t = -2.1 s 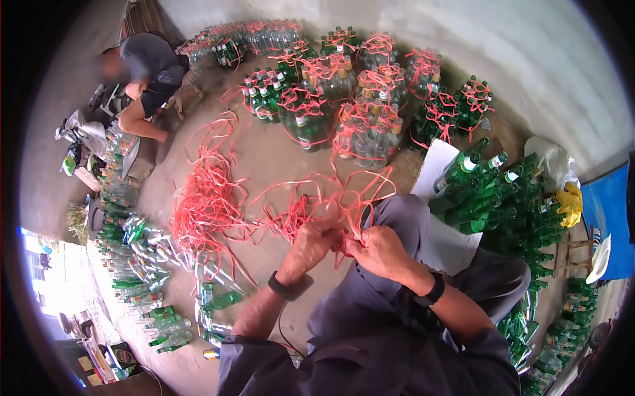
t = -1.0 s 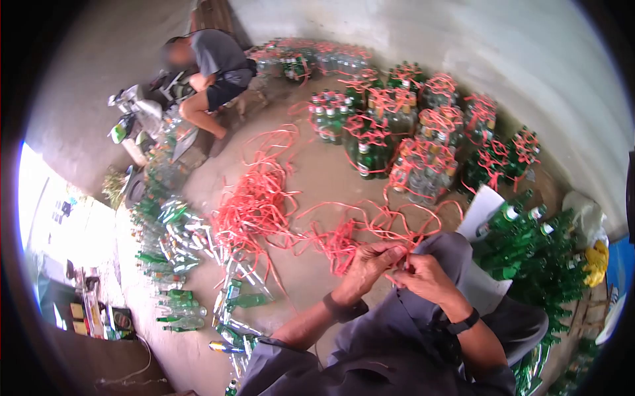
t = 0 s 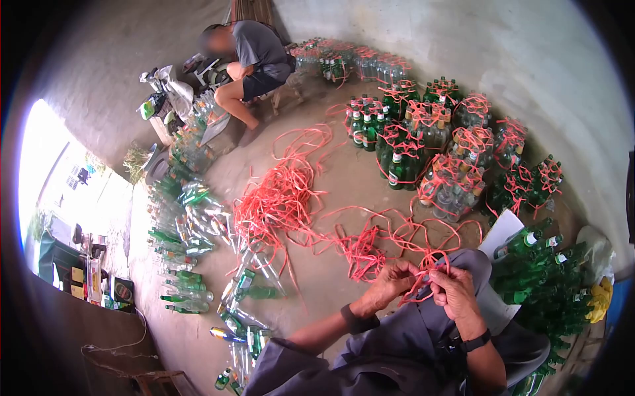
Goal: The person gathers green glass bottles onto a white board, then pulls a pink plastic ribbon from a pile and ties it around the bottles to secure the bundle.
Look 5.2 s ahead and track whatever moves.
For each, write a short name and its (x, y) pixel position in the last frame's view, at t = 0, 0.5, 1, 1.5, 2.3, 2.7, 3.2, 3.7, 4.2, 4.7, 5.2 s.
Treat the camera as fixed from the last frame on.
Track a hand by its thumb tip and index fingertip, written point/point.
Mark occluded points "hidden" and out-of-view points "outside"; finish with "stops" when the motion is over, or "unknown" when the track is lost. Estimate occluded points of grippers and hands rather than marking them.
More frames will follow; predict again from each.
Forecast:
pink plastic ribbon strand: (425, 269) (424, 278) (421, 272) (431, 272) (431, 270) (430, 271) (435, 275) (445, 275) (446, 266) (443, 264) (472, 267)
left hand: (418, 274)/(422, 275) (419, 277)/(421, 284) (414, 266)/(419, 270) (420, 279)/(424, 284) (425, 269)/(425, 269) (421, 279)/(423, 278) (416, 277)/(416, 273) (393, 257)/(391, 253) (365, 247)/(361, 251) (350, 246)/(350, 250) (357, 245)/(360, 246)
right hand: (434, 272)/(432, 276) (431, 277)/(430, 280) (425, 283)/(425, 280) (431, 278)/(435, 284) (436, 274)/(431, 276) (430, 275)/(428, 283) (454, 265)/(451, 272) (503, 251)/(495, 257) (526, 247)/(519, 251) (532, 246)/(521, 247) (582, 261)/(580, 242)

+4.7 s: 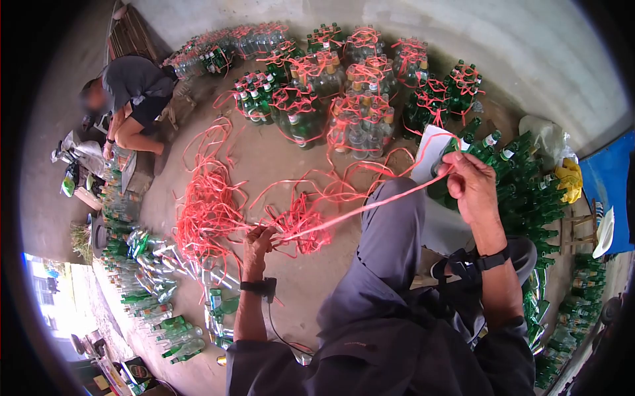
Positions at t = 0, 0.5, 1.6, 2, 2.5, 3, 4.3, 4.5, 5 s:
pink plastic ribbon strand: (365, 208) (395, 201) (462, 235) (443, 225) (387, 208) (391, 204) (388, 201) (392, 201) (383, 190)
left hand: (271, 227)/(274, 231) (275, 224)/(279, 223) (306, 178)/(321, 188) (367, 182)/(367, 195) (398, 191)/(390, 206) (382, 202)/(382, 211) (329, 222)/(324, 209) (378, 216)/(376, 201) (350, 189)/(351, 189)
right hand: (459, 154)/(446, 159) (533, 152)/(520, 131) (585, 249)/(584, 233) (551, 248)/(550, 248) (391, 230)/(397, 210) (403, 194)/(400, 198) (421, 194)/(416, 195) (417, 194)/(412, 197) (415, 194)/(408, 196)

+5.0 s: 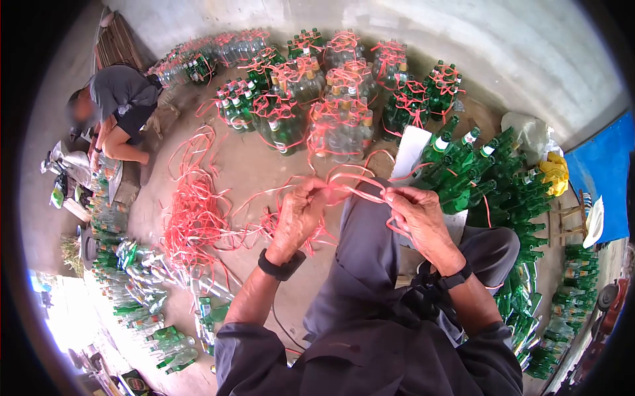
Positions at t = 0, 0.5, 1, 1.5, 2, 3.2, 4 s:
pink plastic ribbon strand: (357, 191) (367, 201) (352, 194) (354, 195) (360, 204) (364, 205) (376, 198)
left hand: (325, 192)/(327, 192) (331, 210)/(330, 200) (263, 201)/(263, 199) (236, 216)/(235, 215) (330, 216)/(329, 199) (336, 196)/(339, 192) (212, 251)/(213, 251)
right hand: (389, 194)/(382, 196) (411, 193)/(408, 195) (417, 189)/(414, 192) (413, 191)/(409, 194) (401, 199)/(397, 203) (393, 204)/(389, 209) (416, 191)/(411, 196)

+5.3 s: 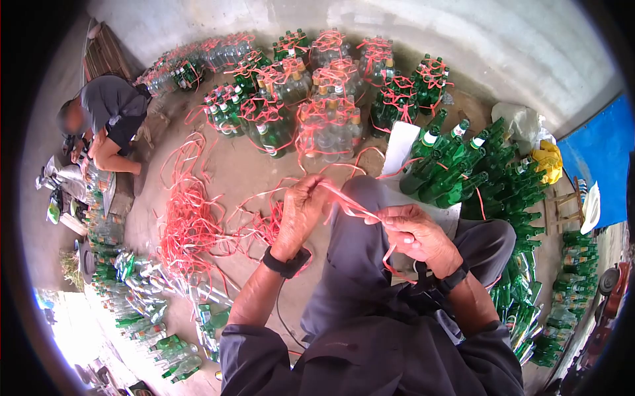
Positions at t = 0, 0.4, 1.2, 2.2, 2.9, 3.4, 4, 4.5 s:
pink plastic ribbon strand: (349, 202) (341, 196) (362, 210) (380, 209) (374, 292) (431, 272) (495, 228) (493, 231)
left hand: (323, 183)/(331, 184) (288, 167)/(298, 170) (357, 193)/(362, 197) (306, 182)/(314, 175) (341, 191)/(351, 191) (431, 264)/(443, 254) (412, 161)/(410, 153) (408, 169)/(404, 171)
right hand: (387, 221)/(370, 222) (395, 217)/(385, 221) (365, 212)/(362, 208) (450, 237)/(446, 237) (436, 254)/(438, 238) (435, 271)/(423, 247) (547, 230)/(534, 233) (549, 225)/(538, 229)

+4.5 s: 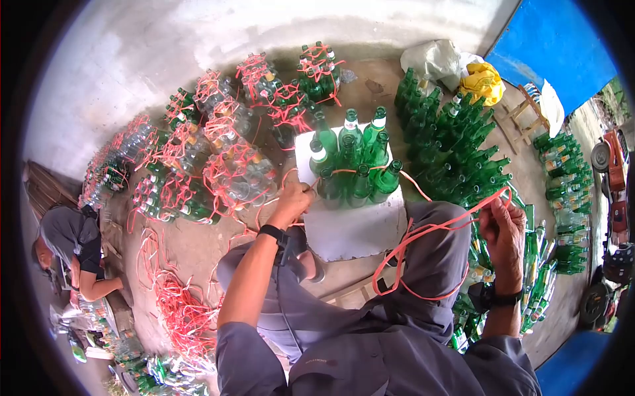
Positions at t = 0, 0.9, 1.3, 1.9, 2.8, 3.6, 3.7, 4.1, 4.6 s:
pink plastic ribbon strand: (429, 228) (409, 173) (398, 176) (426, 217) (318, 244) (305, 260) (297, 265) (285, 250) (315, 256)
left hand: (313, 195)/(313, 197) (183, 188)/(196, 179) (130, 240)/(136, 227) (176, 276)/(179, 274) (284, 230)/(291, 225) (245, 242)/(249, 234) (228, 241)/(231, 231) (191, 250)/(192, 231) (300, 251)/(310, 241)
right hand: (498, 198)/(484, 208) (538, 160)/(521, 151) (559, 171)/(535, 152) (540, 176)/(500, 165) (373, 237)/(339, 246) (349, 293)/(365, 294) (352, 295)/(368, 298) (358, 290)/(363, 277) (331, 293)/(321, 275)

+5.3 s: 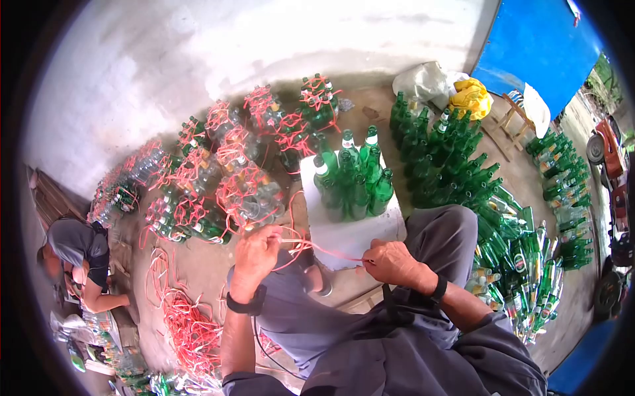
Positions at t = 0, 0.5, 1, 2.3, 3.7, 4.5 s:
pink plastic ribbon strand: (322, 249) (340, 262) (332, 246) (342, 198) (344, 134) (385, 154)
left hand: (277, 242)/(279, 229) (324, 266)/(328, 256) (288, 245)/(290, 240) (285, 206)/(284, 203) (309, 162)/(311, 165) (315, 170)/(317, 171)
right hand: (367, 262)/(370, 263) (354, 260)/(355, 258) (370, 253)/(375, 255) (404, 199)/(404, 202) (386, 141)/(385, 148) (388, 158)/(389, 167)

